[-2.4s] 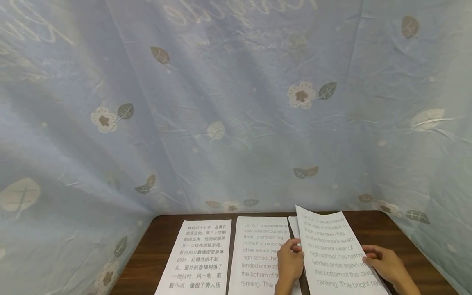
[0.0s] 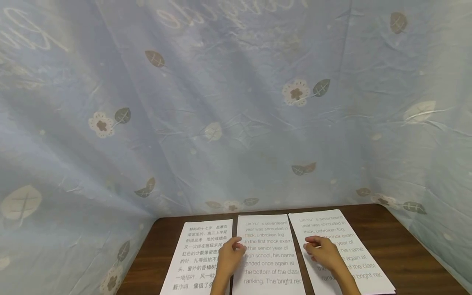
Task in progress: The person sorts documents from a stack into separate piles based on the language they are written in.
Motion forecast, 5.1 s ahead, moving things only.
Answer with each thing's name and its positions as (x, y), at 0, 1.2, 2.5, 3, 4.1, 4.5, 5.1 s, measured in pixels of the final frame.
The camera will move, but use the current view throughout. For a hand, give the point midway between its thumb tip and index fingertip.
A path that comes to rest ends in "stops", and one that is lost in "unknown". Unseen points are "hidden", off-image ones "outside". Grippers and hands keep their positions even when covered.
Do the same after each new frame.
white sheet with English text: (267, 252) (267, 252) (267, 250) (266, 250) (266, 248) (270, 248) (286, 246)
left hand: (243, 241) (234, 244) (238, 248) (238, 247) (236, 244) (240, 244) (254, 242)
right hand: (303, 242) (294, 244) (290, 249) (290, 247) (290, 245) (293, 245) (309, 242)

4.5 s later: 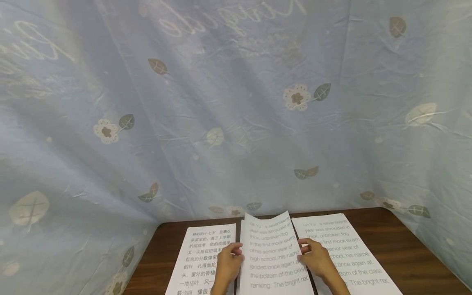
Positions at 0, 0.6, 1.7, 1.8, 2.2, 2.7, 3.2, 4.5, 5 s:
white sheet with English text: (274, 252) (290, 250) (313, 253) (315, 253) (323, 253) (333, 253) (341, 253) (337, 252) (337, 252)
left hand: (243, 249) (257, 246) (281, 249) (284, 249) (291, 250) (301, 251) (308, 250) (304, 247) (295, 245)
right hand: (297, 249) (313, 246) (336, 246) (338, 246) (347, 247) (358, 249) (365, 250) (365, 247) (349, 243)

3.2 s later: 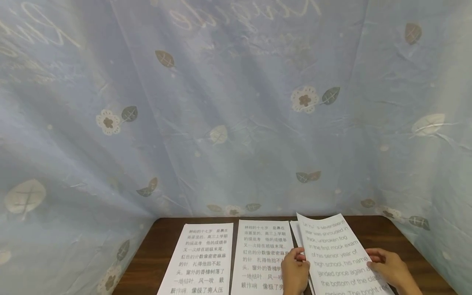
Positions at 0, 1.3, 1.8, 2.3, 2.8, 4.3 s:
left hand: (306, 255) (302, 251) (293, 249) (283, 250) (268, 250) (236, 249)
right hand: (363, 258) (363, 255) (347, 249) (331, 250) (319, 251) (295, 254)

